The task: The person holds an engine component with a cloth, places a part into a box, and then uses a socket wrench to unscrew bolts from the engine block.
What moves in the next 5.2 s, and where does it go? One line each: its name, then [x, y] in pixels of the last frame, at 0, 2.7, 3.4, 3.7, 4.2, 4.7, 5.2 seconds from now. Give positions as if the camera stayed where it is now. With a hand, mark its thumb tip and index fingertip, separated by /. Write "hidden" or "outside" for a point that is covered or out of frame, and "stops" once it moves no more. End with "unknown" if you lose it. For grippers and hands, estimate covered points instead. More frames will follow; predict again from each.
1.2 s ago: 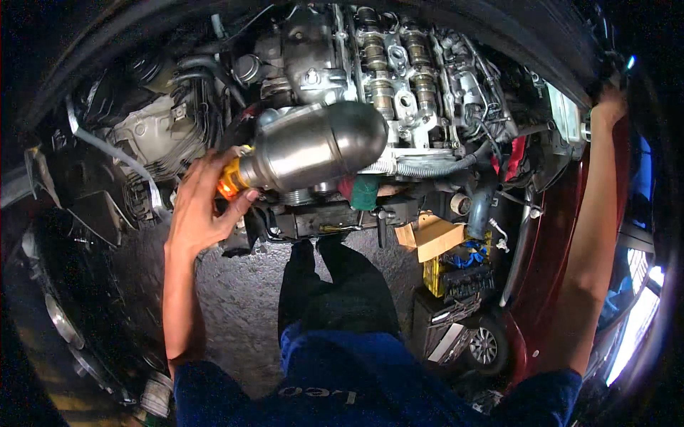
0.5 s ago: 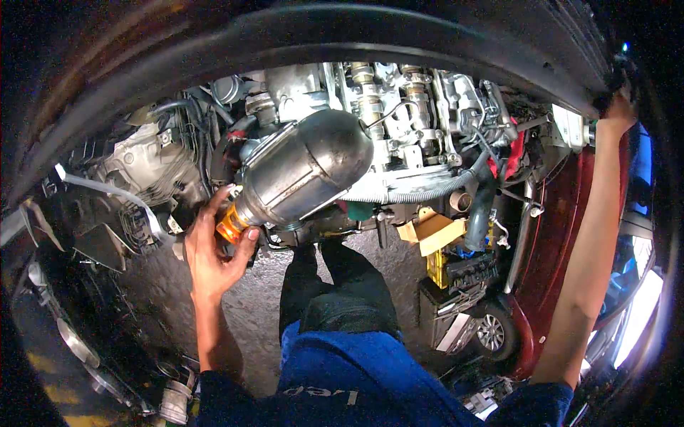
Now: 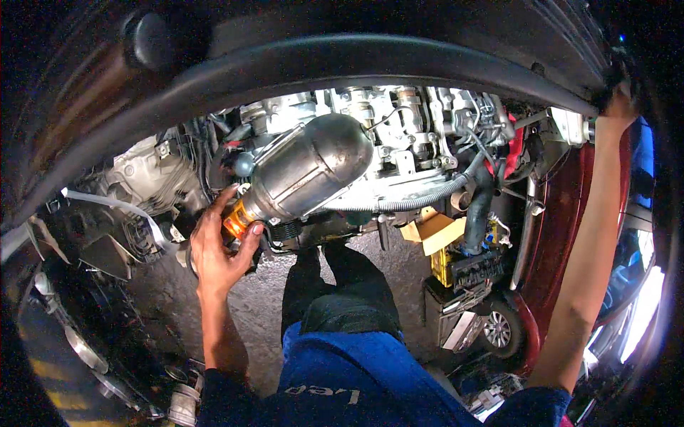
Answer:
work light with yellow handle and metal shade: [294, 178] [291, 246] [292, 252] [281, 252] [285, 260] stops
dirty dark green rag: hidden hidden hidden [587, 181] [376, 367] [400, 309] [406, 320]
left hand: [257, 225]/[230, 191] [251, 240]/[261, 216] [244, 241]/[261, 223] [235, 235]/[249, 214] [253, 259]/[234, 252] [266, 314]/[260, 307] [293, 346]/[288, 337]

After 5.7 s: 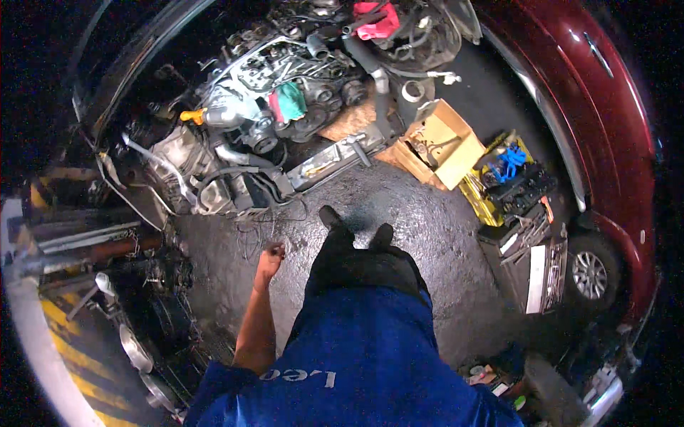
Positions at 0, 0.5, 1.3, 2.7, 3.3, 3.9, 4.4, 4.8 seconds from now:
dirty dark green rag: [417, 234] [433, 249] [300, 233] [304, 301] [290, 288] [303, 293] [296, 279] [255, 204]
left hand: [283, 247]/[284, 247] [308, 239]/[306, 234] [296, 204]/[297, 204] [305, 286]/[298, 282] [295, 273]/[294, 272] [302, 279]/[303, 287] [290, 264]/[291, 267] [260, 201]/[249, 203]
right hand: [422, 307]/[420, 314] [437, 225]/[425, 230] [350, 215]/[350, 210] [440, 236]/[434, 238] [430, 233]/[425, 234] [431, 234]/[427, 236] [417, 217]/[417, 220] [433, 133]/[436, 129]

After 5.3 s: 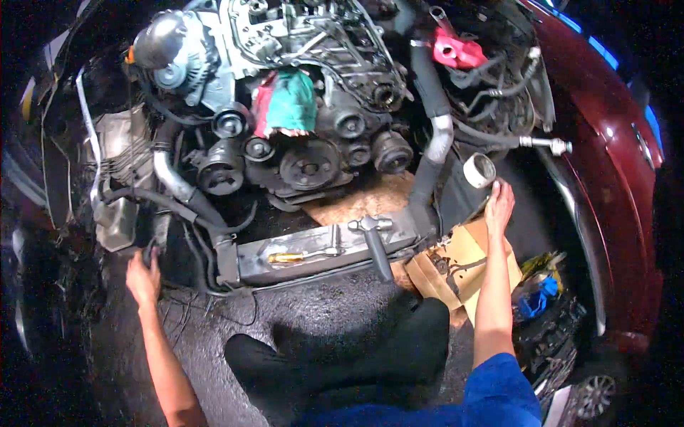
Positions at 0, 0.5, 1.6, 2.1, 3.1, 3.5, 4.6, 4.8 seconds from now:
dirty dark green rag: [149, 254] [144, 252] [139, 252] [138, 251] [135, 250] [133, 253] [125, 262] [127, 262]
left hand: [154, 252]/[140, 251] [149, 246]/[139, 249] [145, 246]/[132, 247] [143, 246]/[129, 246] [140, 245]/[128, 247] [138, 248]/[124, 249] [133, 268]/[115, 257] [136, 268]/[118, 257]

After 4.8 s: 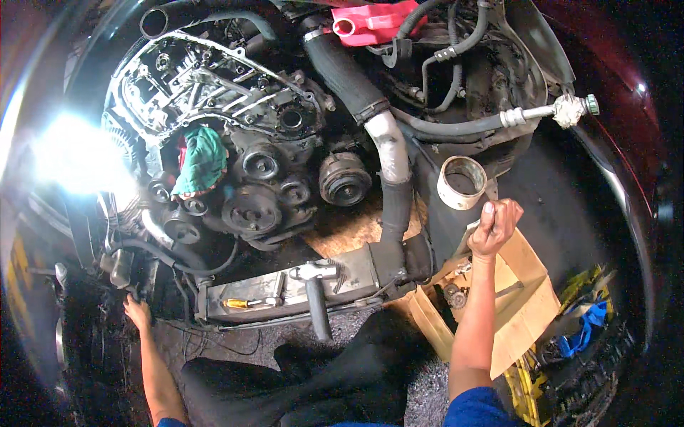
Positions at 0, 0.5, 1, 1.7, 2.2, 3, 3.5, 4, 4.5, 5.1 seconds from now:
work light with yellow handle and metal shade: [75, 156] [75, 156] [75, 156] [75, 156] [98, 146] [92, 141] [107, 214] [254, 111] [318, 70] outside
dirty dark green rag: [135, 296] [135, 296] [131, 298] [270, 290] [262, 288] stops
left hand: [141, 301]/[127, 292] [141, 302]/[127, 294] [136, 299]/[122, 293] [278, 306]/[267, 276] [86, 171]/[83, 143] [81, 163]/[91, 145] [80, 245]/[91, 225] [158, 262]/[166, 221] [84, 239]/[148, 195] [89, 31]/[181, 36]
right hand: [490, 201]/[487, 209] [491, 202]/[487, 210] [490, 204]/[488, 212] [498, 194]/[501, 194] [518, 201]/[521, 192] [468, 335]/[481, 329] [356, 334]/[362, 337] [186, 224]/[200, 231] [167, 191]/[211, 210] outside/[256, 81]

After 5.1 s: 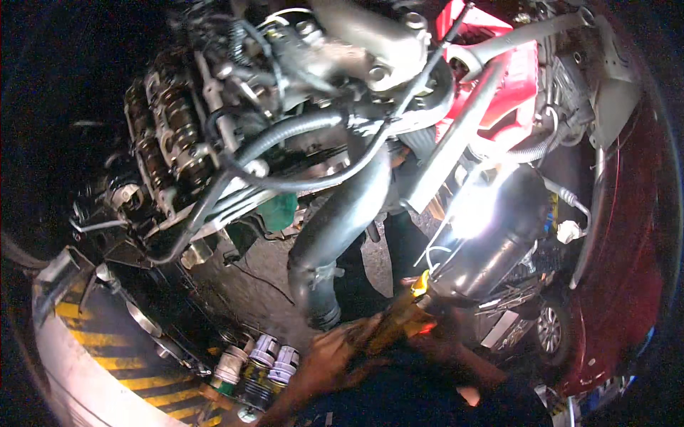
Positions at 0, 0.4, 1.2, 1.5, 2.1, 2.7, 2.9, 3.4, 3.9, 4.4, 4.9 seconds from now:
work light with yellow handle and metal shade: [470, 262] [463, 253] [445, 253] [442, 254] [429, 257] [427, 258] [429, 261] [423, 261] [424, 261] [428, 261] [430, 265]
left hand: [383, 362]/[376, 315] [377, 347]/[381, 301] [377, 331]/[384, 292] [378, 292]/[368, 261] [338, 189]/[321, 150] [324, 173]/[326, 140] [327, 171]/[331, 139] [338, 166]/[341, 136] [333, 166]/[340, 135] [354, 176]/[354, 148] [380, 185]/[363, 144]
right hand: [422, 333]/[406, 290] [442, 288]/[397, 287] [428, 311]/[390, 288] [401, 319]/[390, 298] [394, 316]/[391, 298] [394, 316]/[394, 297] [395, 318]/[395, 299] [392, 318]/[389, 298] [392, 318]/[387, 300] [396, 315]/[391, 300] [400, 317]/[395, 301]

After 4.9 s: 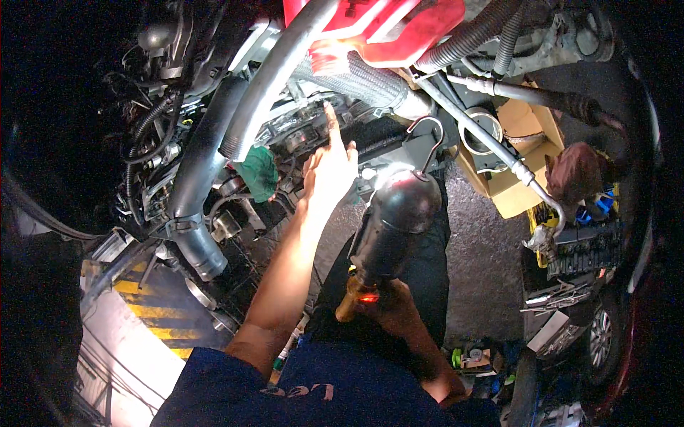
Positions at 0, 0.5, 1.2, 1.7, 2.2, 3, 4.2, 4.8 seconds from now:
work light with yellow handle and metal shade: [387, 241] [388, 244] [387, 245] [376, 261] [336, 305] [277, 321] [220, 225] [224, 199]
left hand: [353, 148]/[321, 107] [360, 143]/[318, 107] [341, 164]/[305, 135] [337, 181]/[312, 150] [287, 307]/[302, 309] [278, 322]/[274, 312] [221, 243]/[215, 238] [224, 219]/[214, 211]
right hand: [356, 303]/[356, 283] [357, 306]/[356, 282] [360, 304]/[361, 288] [341, 317]/[350, 295] [310, 337]/[317, 316] [281, 339]/[274, 321] [312, 304]/[321, 291] [382, 307]/[388, 301]

